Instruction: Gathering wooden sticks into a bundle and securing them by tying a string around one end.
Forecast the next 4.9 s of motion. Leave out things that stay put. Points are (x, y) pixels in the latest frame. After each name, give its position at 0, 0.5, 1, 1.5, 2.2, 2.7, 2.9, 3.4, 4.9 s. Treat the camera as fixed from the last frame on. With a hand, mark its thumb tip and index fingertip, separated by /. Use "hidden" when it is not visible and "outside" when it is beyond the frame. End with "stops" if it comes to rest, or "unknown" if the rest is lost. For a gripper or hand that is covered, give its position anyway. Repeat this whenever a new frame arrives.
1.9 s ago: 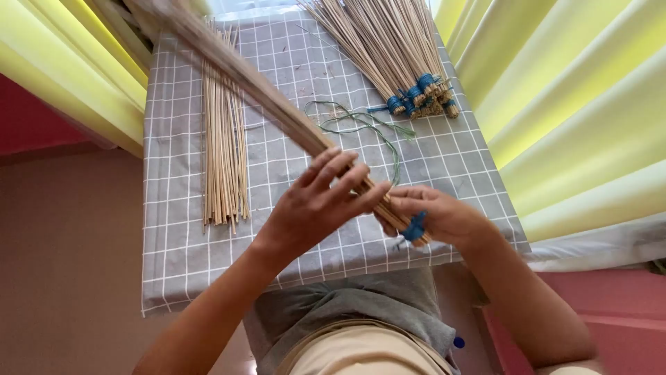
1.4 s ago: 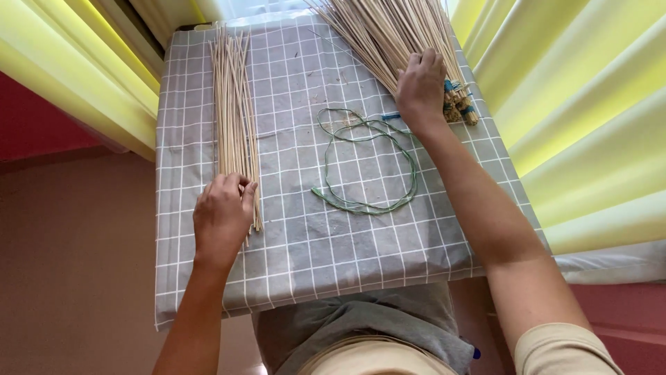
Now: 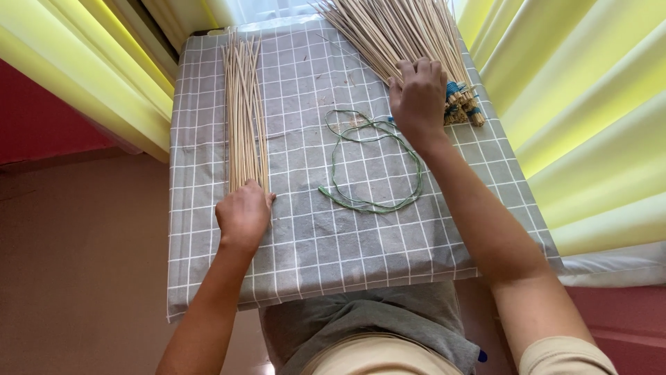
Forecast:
untied bunch of wooden sticks: hidden hidden (301, 148) (340, 134) (350, 141) (369, 139) (371, 136) (381, 139) (381, 138)
left hand: (273, 196)/(252, 201) (267, 197)/(262, 202) (302, 218)/(303, 221) (288, 198)/(272, 204) (345, 230)/(343, 232) (279, 199)/(267, 205) (299, 208)/(294, 213) (296, 208)/(289, 209) (269, 184)/(261, 189)
right hand: (391, 81)/(399, 65) (339, 214)/(331, 212) (318, 215)/(309, 214) (353, 203)/(342, 209) (348, 214)/(339, 219) (357, 210)/(349, 221) (356, 209)/(342, 212) (355, 209)/(350, 224) (361, 211)/(350, 225)

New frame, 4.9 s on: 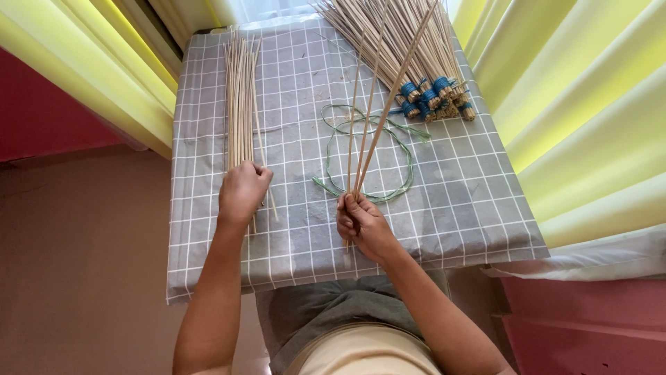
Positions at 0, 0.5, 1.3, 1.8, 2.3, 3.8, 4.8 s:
untied bunch of wooden sticks: (370, 125) (359, 125) (380, 125) (377, 126) (372, 127) (369, 127) (349, 129)
left hand: (267, 170)/(260, 175) (320, 188)/(318, 189) (291, 183)/(289, 189) (298, 196)/(291, 203) (263, 189)/(251, 198) (278, 190)/(266, 195) (319, 182)/(320, 185)
right hand: (351, 194)/(341, 207) (339, 201)/(334, 205) (350, 195)/(342, 200) (349, 194)/(343, 208) (350, 195)/(345, 209) (348, 197)/(342, 207) (338, 201)/(334, 208)

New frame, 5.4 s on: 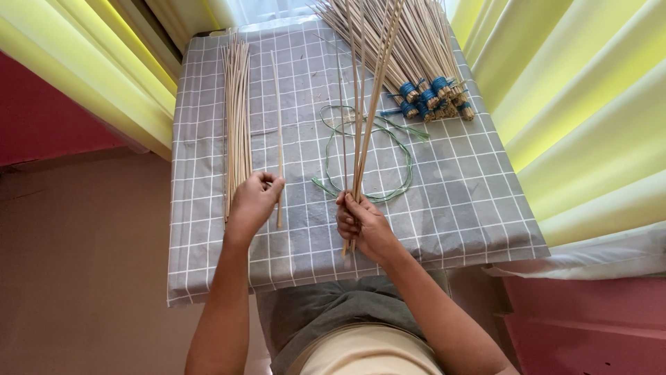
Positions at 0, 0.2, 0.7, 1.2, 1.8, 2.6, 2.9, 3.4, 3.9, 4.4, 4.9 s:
untied bunch of wooden sticks: (364, 128) (363, 129) (365, 132) (363, 133) (352, 133) (361, 135) (360, 135) (359, 134) (348, 134) (359, 135) (349, 134)
left hand: (283, 180)/(277, 184) (328, 206)/(325, 209) (226, 173)/(218, 175) (227, 177)/(220, 181) (316, 180)/(318, 181) (230, 172)/(222, 176) (241, 172)/(235, 174) (268, 168)/(268, 169) (298, 175)/(297, 177) (248, 167)/(238, 172) (329, 180)/(330, 182)

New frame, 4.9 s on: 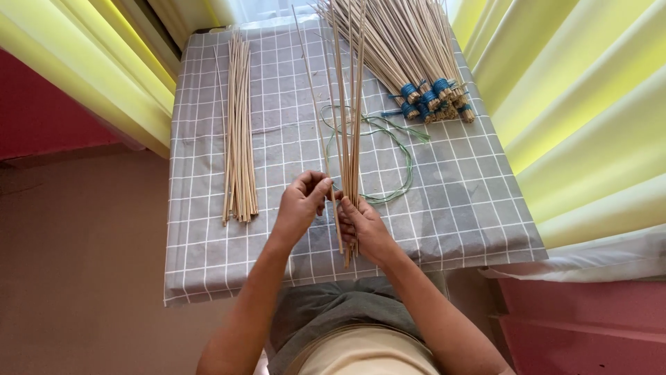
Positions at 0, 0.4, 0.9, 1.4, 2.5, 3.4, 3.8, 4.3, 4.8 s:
left hand: (328, 180)/(329, 182) (240, 158)/(235, 162) (234, 172)/(228, 173) (236, 171)/(229, 173) (229, 156)/(220, 159) (234, 154)/(232, 162) (325, 173)/(327, 176) (232, 152)/(225, 154) (245, 154)/(237, 156)
right hand: (346, 199)/(333, 202) (347, 198)/(342, 209) (348, 198)/(343, 209) (349, 197)/(345, 209) (347, 200)/(342, 208) (346, 200)/(338, 207) (346, 199)/(337, 203) (345, 201)/(342, 210) (345, 201)/(341, 210)

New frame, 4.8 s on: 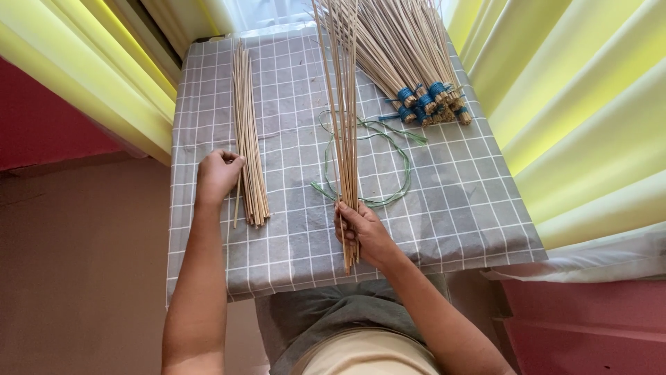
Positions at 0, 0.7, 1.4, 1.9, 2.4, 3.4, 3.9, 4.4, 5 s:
left hand: (242, 158)/(235, 160) (332, 174)/(332, 172) (251, 172)/(241, 173) (255, 168)/(252, 170) (333, 185)/(332, 181) (269, 175)/(269, 178) (328, 186)/(326, 189) (263, 176)/(250, 181) (264, 176)/(262, 179)

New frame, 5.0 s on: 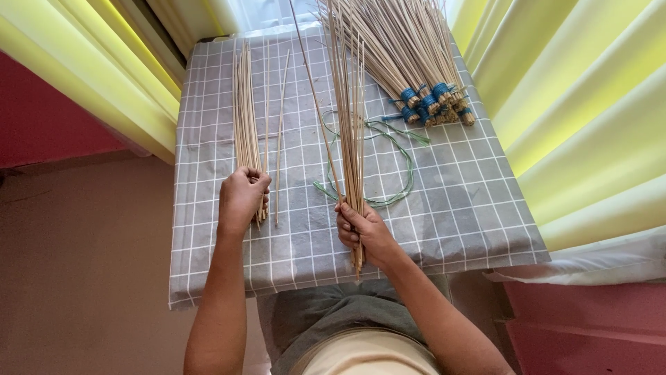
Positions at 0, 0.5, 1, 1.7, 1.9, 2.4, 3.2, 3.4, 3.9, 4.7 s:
left hand: (266, 177)/(263, 180) (338, 212)/(338, 214) (279, 180)/(267, 185) (298, 194)/(293, 199) (240, 168)/(231, 173) (244, 174)/(235, 173) (324, 188)/(323, 184) (336, 189)/(335, 184) (249, 171)/(235, 173) (309, 176)/(312, 177)

